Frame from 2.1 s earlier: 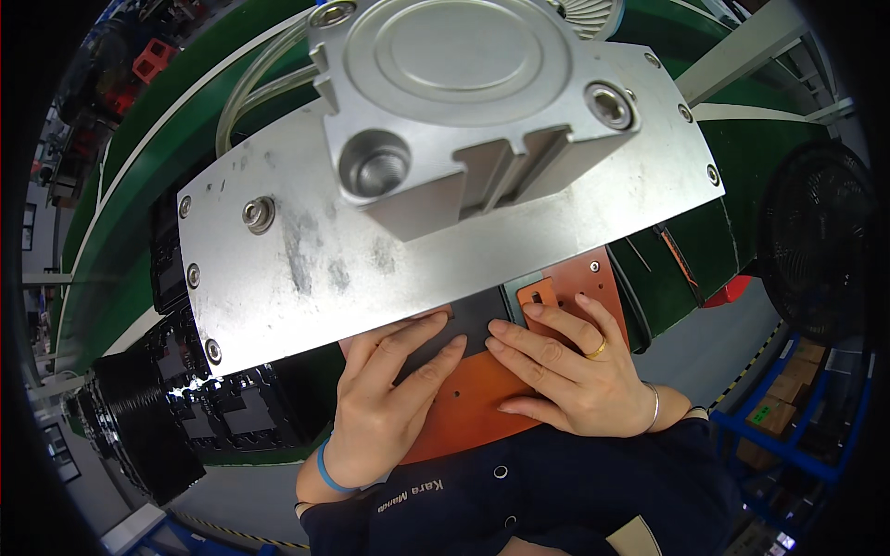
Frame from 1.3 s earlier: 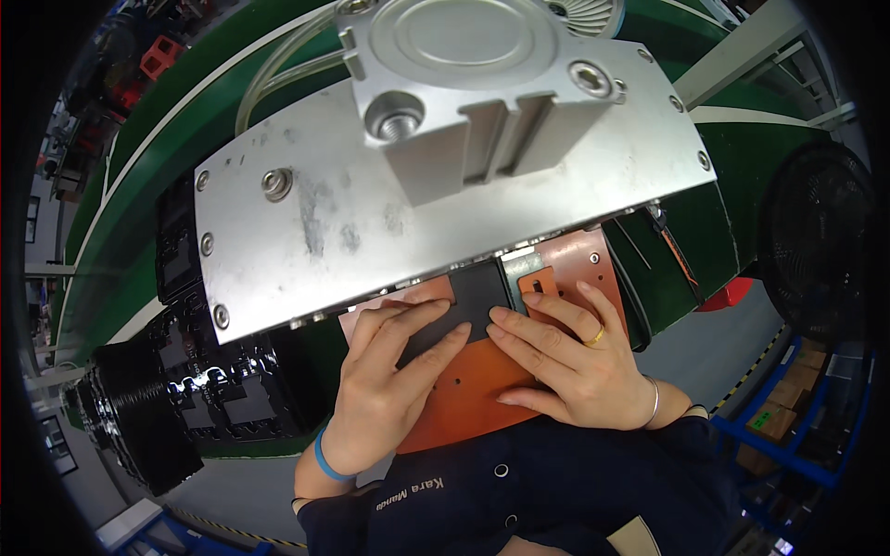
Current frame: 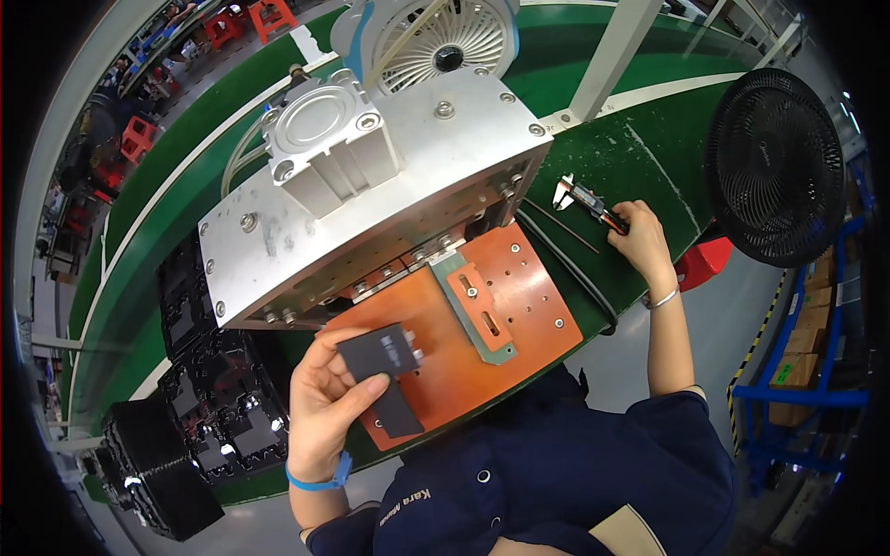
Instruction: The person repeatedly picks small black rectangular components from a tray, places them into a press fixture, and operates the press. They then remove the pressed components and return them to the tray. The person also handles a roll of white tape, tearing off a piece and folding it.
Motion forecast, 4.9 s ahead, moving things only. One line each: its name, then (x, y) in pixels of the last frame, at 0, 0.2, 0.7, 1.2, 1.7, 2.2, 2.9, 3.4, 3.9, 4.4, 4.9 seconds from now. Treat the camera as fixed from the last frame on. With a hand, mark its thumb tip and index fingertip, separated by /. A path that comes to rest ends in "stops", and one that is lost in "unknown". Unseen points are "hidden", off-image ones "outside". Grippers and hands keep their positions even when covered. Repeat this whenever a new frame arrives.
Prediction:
black L-shaped battery cell: (381, 367) (387, 365) (396, 378) (395, 384) (393, 383) (392, 381) (390, 382) (389, 382) (387, 381) (288, 377) (223, 369)
digital caliper: (595, 207) (601, 206) (488, 288) (469, 297) (469, 301) (469, 305) (470, 312) (469, 314) (468, 316) (633, 180) (611, 189)
left hand: (384, 379)/(367, 338) (381, 360)/(373, 334) (392, 360)/(383, 345) (393, 364)/(383, 349) (390, 363)/(379, 350) (387, 361)/(378, 348) (386, 360)/(376, 348) (385, 363)/(373, 349) (384, 362)/(375, 349) (199, 380)/(190, 366) (225, 399)/(218, 396)
right hand: (616, 230)/(619, 211) (622, 226)/(628, 213) (530, 303)/(527, 245) (511, 313)/(501, 257) (510, 315)/(503, 262) (509, 316)/(502, 267) (509, 324)/(501, 276) (506, 324)/(498, 275) (510, 326)/(504, 276) (640, 209)/(646, 183) (616, 208)/(624, 191)

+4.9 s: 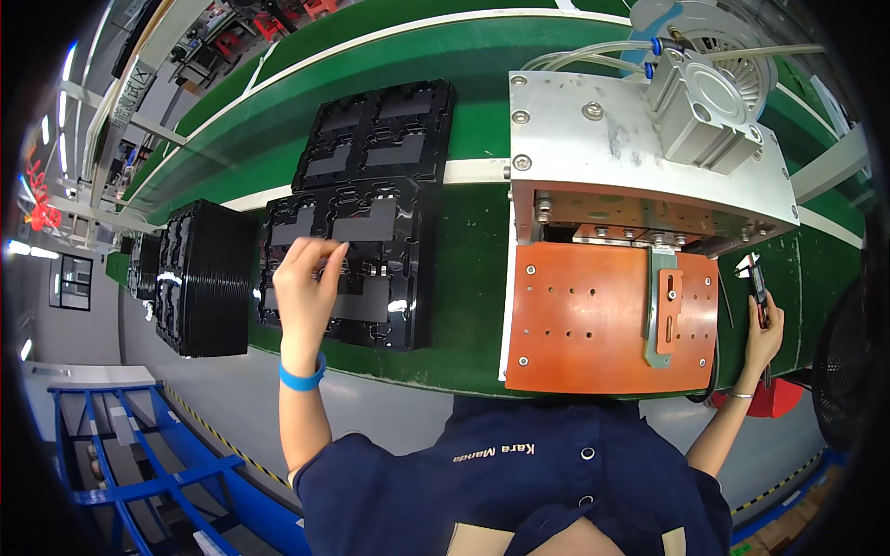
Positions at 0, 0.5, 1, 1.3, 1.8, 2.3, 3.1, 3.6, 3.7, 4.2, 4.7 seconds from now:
black L-shaped battery cell: (366, 302) (357, 295) (597, 335) (593, 342) (597, 334) (619, 286) (616, 280) (615, 285) (617, 279) (633, 312) (597, 381)
left hand: (346, 253)/(340, 246) (388, 304)/(342, 306) (578, 354)/(568, 325) (547, 378)/(574, 354) (540, 372)/(577, 350) (561, 325)/(599, 302) (558, 327)/(600, 297) (562, 328)/(600, 297) (560, 326)/(601, 296) (565, 349)/(612, 328) (550, 354)/(581, 305)
right hand: (753, 300)/(766, 290) (763, 298)/(772, 287) (627, 337)/(628, 321) (615, 338)/(607, 311) (656, 344)/(665, 308) (623, 368)/(634, 330) (603, 385)/(615, 331) (602, 381)/(617, 330) (603, 380)/(618, 329) (665, 331)/(676, 283) (621, 383)/(619, 364)

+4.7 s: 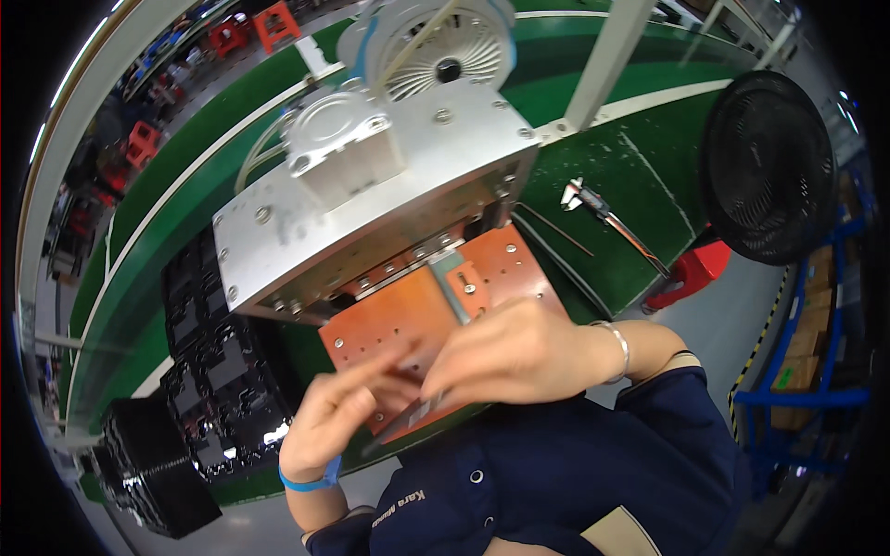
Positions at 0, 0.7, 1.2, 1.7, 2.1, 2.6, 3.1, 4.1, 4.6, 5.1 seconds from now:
black L-shaped battery cell: (412, 413) (210, 407) (263, 419) (256, 428) stops
black L-shaped battery cell: (209, 449) (209, 449) (209, 449) (212, 452) (196, 452) (404, 363) (414, 355) (427, 361) (426, 316) (421, 308)
left hand: (378, 405)/(398, 346) (220, 428)/(213, 418) (281, 443)/(273, 426) (200, 429)/(203, 439) (197, 434)/(200, 468) (390, 340)/(362, 369) (419, 403)/(410, 374) (407, 413)/(422, 379) (406, 372)/(420, 334) (397, 367)/(416, 327)
right hand: (453, 397)/(437, 384) (503, 333)/(492, 327) (504, 323)/(492, 314) (503, 327)/(492, 319) (509, 323)/(499, 311) (492, 336)/(488, 327) (446, 345)/(423, 329) (461, 331)/(438, 303) (483, 362)/(464, 331) (480, 372)/(464, 337)

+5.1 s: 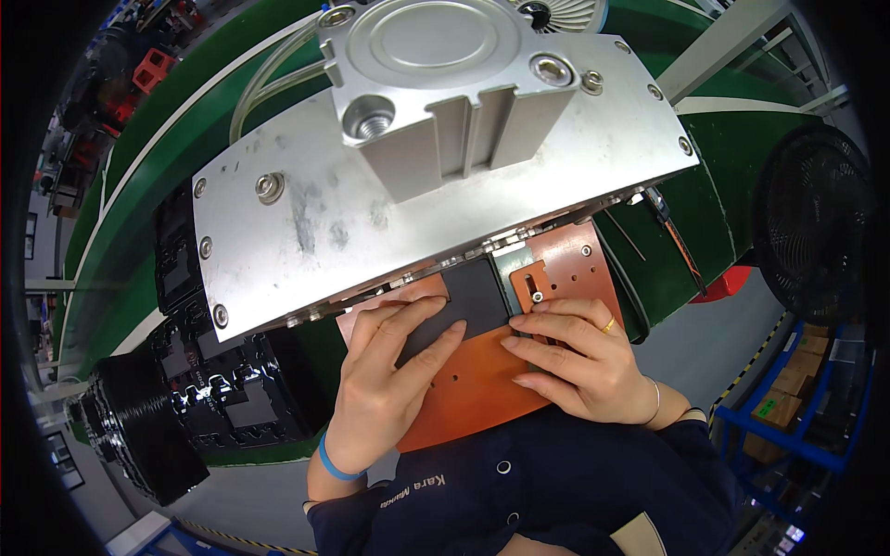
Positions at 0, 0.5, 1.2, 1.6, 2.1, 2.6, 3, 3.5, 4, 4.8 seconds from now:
black L-shaped battery cell: (467, 300) (467, 302) (471, 310) (475, 315) (474, 316) (469, 303) (469, 316) (485, 372) (477, 439) (427, 372)
right hand: (521, 380)/(513, 342) (514, 398)/(498, 351) (519, 382)/(541, 369) (506, 392)/(535, 378) (504, 393)/(534, 380) (499, 399)/(533, 375) (542, 352)/(548, 300) (509, 368)/(513, 365) (520, 418)/(501, 402) (502, 376)/(487, 359)

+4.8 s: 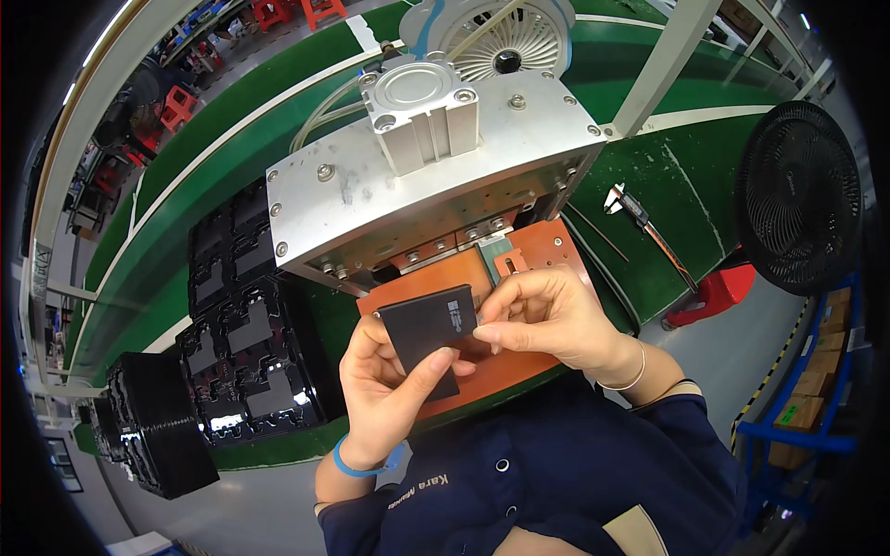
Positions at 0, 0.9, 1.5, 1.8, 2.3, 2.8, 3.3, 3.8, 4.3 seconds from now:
black L-shaped battery cell: (426, 332) (416, 314) (417, 326) (424, 341) (426, 348) (426, 349) (424, 346) stops
digital caliper: (636, 211) (636, 211) (636, 209) (619, 228) (512, 273) (511, 276) (513, 284) (508, 292) (498, 305)
left hand: (444, 354)/(416, 334) (424, 328)/(406, 301) (422, 310)/(414, 307) (435, 323)/(417, 325) (446, 332)/(438, 316) (444, 334)/(436, 318) (440, 328)/(431, 313) stops
right hand: (486, 336)/(474, 324) (654, 233)/(665, 207) (654, 233)/(656, 210) (639, 260)/(648, 210) (553, 298)/(554, 243) (548, 300)/(550, 246) (547, 309)/(551, 256) (541, 313)/(542, 261) (549, 313)/(552, 262)

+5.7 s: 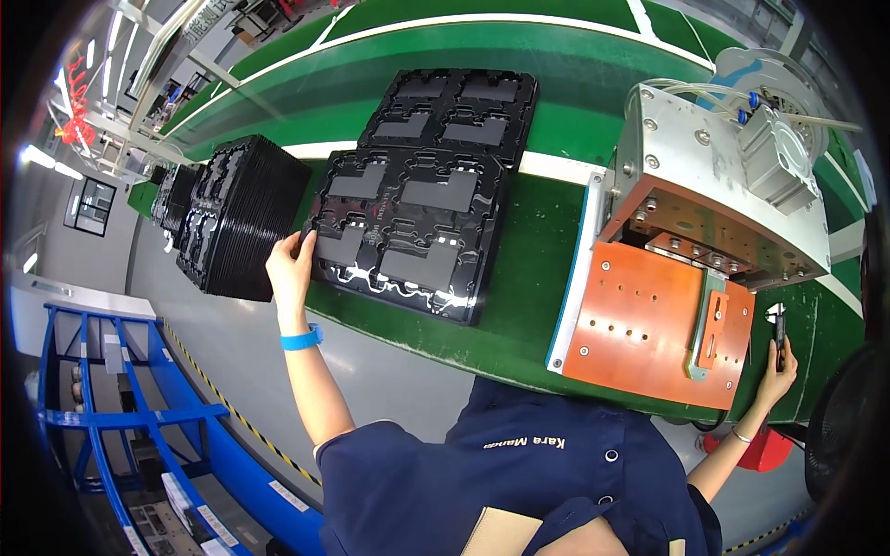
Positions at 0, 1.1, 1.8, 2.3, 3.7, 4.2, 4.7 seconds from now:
black L-shaped battery cell: (444, 190) (473, 67) (484, 88) (494, 88) stops
black L-shaped battery cell: (423, 264) (469, 111) (467, 128) (479, 129) stops
black L-shaped battery cell: (339, 246) (378, 109) (397, 124) stops
black L-shaped battery cell: hidden (441, 193) (441, 193) (441, 193) (441, 193) (443, 189) (610, 339)
black plastic tray: (394, 222) (427, 90) (443, 105) stops
left hand: (307, 235)/(293, 232) (342, 103)/(338, 98) (374, 118)/(361, 113) (341, 134)/(333, 130) (396, 205)/(370, 218) (428, 207)/(417, 186) (577, 352)/(586, 320)

